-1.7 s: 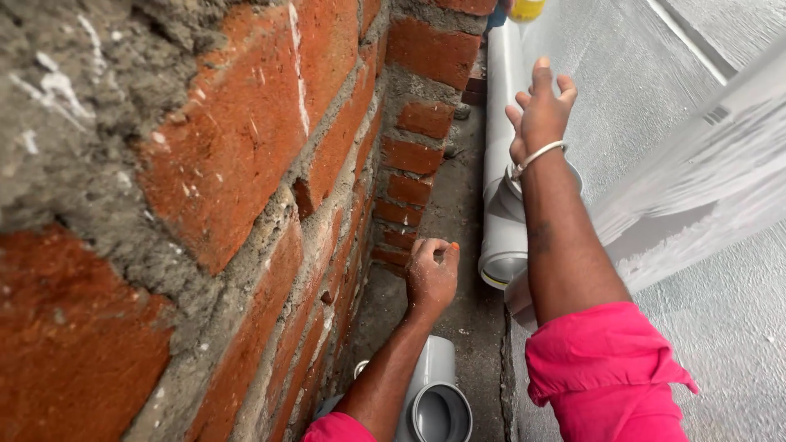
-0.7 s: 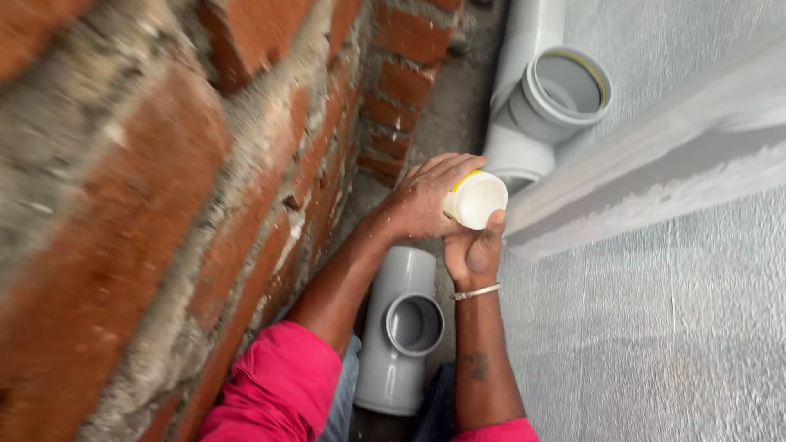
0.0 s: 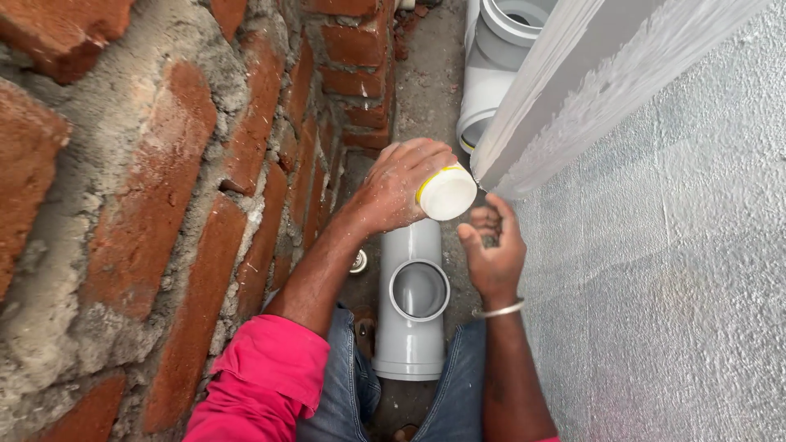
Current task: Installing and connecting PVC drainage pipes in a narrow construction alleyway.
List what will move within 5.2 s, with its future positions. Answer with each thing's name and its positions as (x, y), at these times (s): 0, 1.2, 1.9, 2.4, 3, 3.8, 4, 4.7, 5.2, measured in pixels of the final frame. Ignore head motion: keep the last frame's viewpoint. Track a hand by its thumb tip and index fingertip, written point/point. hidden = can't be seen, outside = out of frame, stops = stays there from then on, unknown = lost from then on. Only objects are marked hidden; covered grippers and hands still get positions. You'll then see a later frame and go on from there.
white lubricant jar with yellow label: (445, 192) (441, 170) (439, 152) (455, 150) (450, 150) (451, 150) (447, 151) (456, 146) (447, 152)
left hand: (439, 213)/(454, 164) (442, 188)/(449, 143) (445, 182)/(426, 121) (467, 174)/(433, 117) (466, 176)/(428, 117) (465, 172)/(435, 128) (459, 172)/(429, 124) (464, 168)/(436, 126) (466, 174)/(434, 118)
right hand: (463, 223)/(488, 194) (426, 230)/(430, 188) (446, 304)/(448, 272) (433, 322)/(433, 281) (471, 292)/(450, 267) (481, 308)/(469, 282) (471, 288)/(450, 267) (463, 317)/(461, 277) (463, 279)/(445, 264)

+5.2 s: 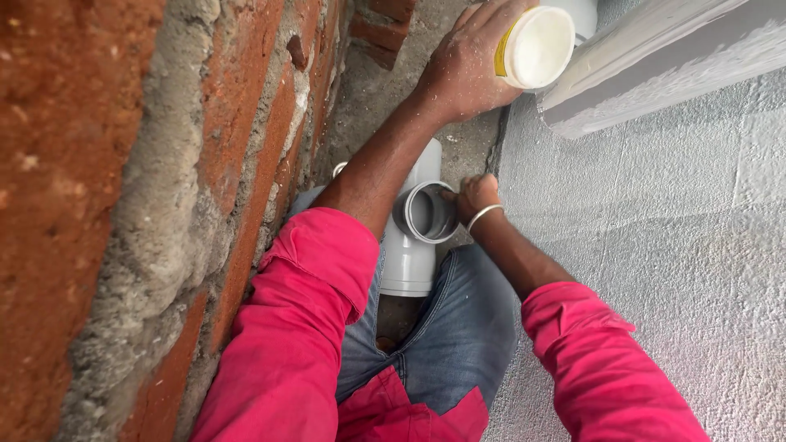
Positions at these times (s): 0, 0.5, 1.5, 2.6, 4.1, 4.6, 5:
white lubricant jar with yellow label: (533, 48) (533, 47) (538, 49) (545, 46) (544, 39) (542, 40) (552, 82)
left hand: (528, 86)/outside (522, 87)/outside (528, 89)/(535, 3) (534, 83)/outside (535, 80)/outside (538, 81)/outside (523, 105)/(581, 45)
right hand: (457, 207)/(441, 188) (417, 232)/(426, 199) (456, 260)/(435, 230) (436, 215)/(448, 189) (449, 248)/(431, 212) (422, 263)/(423, 211) (508, 159)/(556, 92)

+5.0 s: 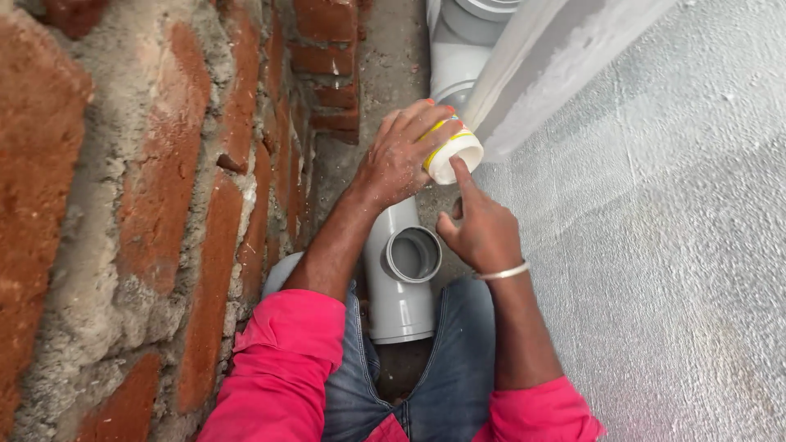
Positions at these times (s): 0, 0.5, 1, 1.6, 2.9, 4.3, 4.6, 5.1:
white lubricant jar with yellow label: (451, 150) (456, 148) (444, 115) (493, 84) (522, 87) (526, 99) (504, 104) (480, 90)
left hand: (438, 171)/(458, 120) (450, 170)/(461, 121) (459, 158)/(435, 78) (499, 118)/(495, 52) (526, 129)/(521, 58) (533, 141)/(527, 67) (511, 142)/(506, 80) (504, 135)/(473, 68)
right hand: (441, 217)/(458, 156) (449, 216)/(447, 166) (500, 212)/(512, 179) (491, 208)/(511, 179) (471, 204)/(493, 172) (504, 208)/(499, 180) (517, 237)/(509, 201) (464, 180)/(473, 167)

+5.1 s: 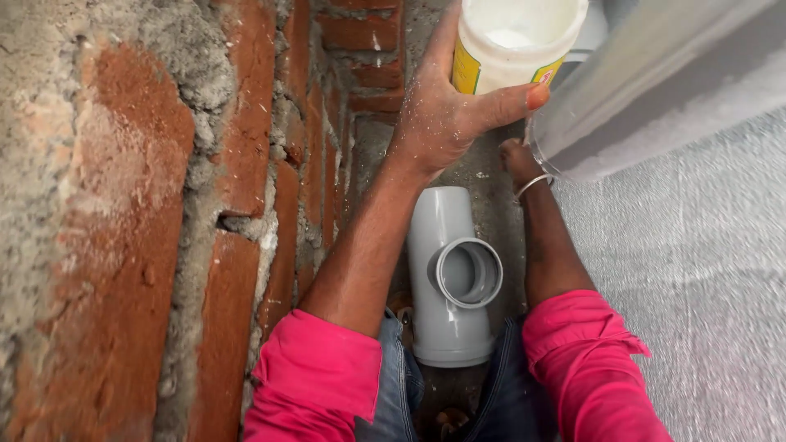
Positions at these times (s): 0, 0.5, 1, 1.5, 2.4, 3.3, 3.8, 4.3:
white lubricant jar with yellow label: (513, 43) (474, 9) (463, 16) (450, 96) (448, 100) (473, 100) (472, 99) (480, 99)
left hand: (542, 105)/(507, 12) (506, 68)/outside (501, 81)/outside (440, 132)/(450, 55) (436, 133)/(449, 63) (462, 125)/(465, 51) (460, 126)/(463, 49) (470, 128)/(467, 50)
right hand: (503, 142)/(515, 126) (512, 140)/(550, 111) (569, 102)/(562, 92) (482, 173)/(500, 130) (508, 175)/(513, 125) (500, 153)/(506, 126) (527, 133)/(581, 97) (488, 141)/(518, 117)

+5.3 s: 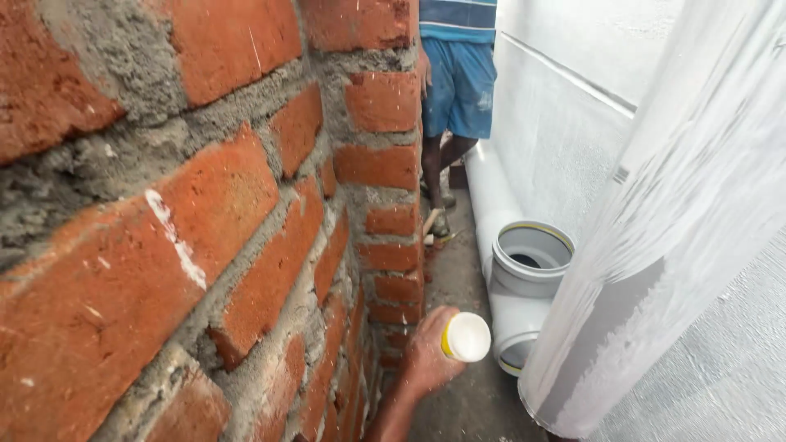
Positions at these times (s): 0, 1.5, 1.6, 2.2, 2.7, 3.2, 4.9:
white lubricant jar with yellow label: (464, 338) (446, 329) (453, 355) (479, 371) (467, 348) (438, 349) (435, 266)
left hand: (464, 353)/(453, 301) (454, 364)/(438, 312) (461, 381)/(447, 330) (480, 403)/(483, 369) (474, 386)/(448, 338) (442, 382)/(411, 332) (446, 282)/(420, 250)

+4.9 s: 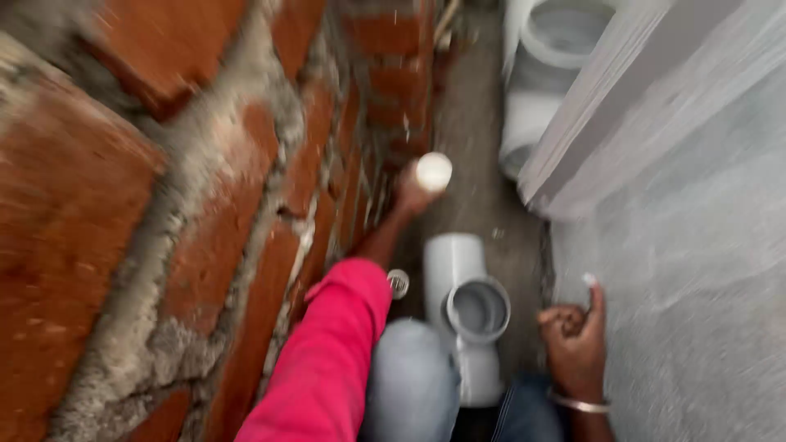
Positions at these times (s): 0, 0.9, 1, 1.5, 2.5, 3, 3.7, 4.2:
white lubricant jar with yellow label: (431, 173) (381, 301) stops
short grey PVC tee fitting: (464, 317) (464, 317) (452, 426) (438, 404) (421, 405) stops
left hand: (441, 183)/(417, 152) (419, 329)/(404, 327) (433, 336)/(419, 326) (411, 395)/(440, 341) (405, 394)/(435, 342) stops
right hand: (540, 310)/(584, 278) (524, 434)/(552, 390) (513, 435)/(528, 390) (441, 399)/(454, 370) (462, 427)/(450, 388) (457, 440)/(447, 392) outside/(439, 410) outside/(446, 400)

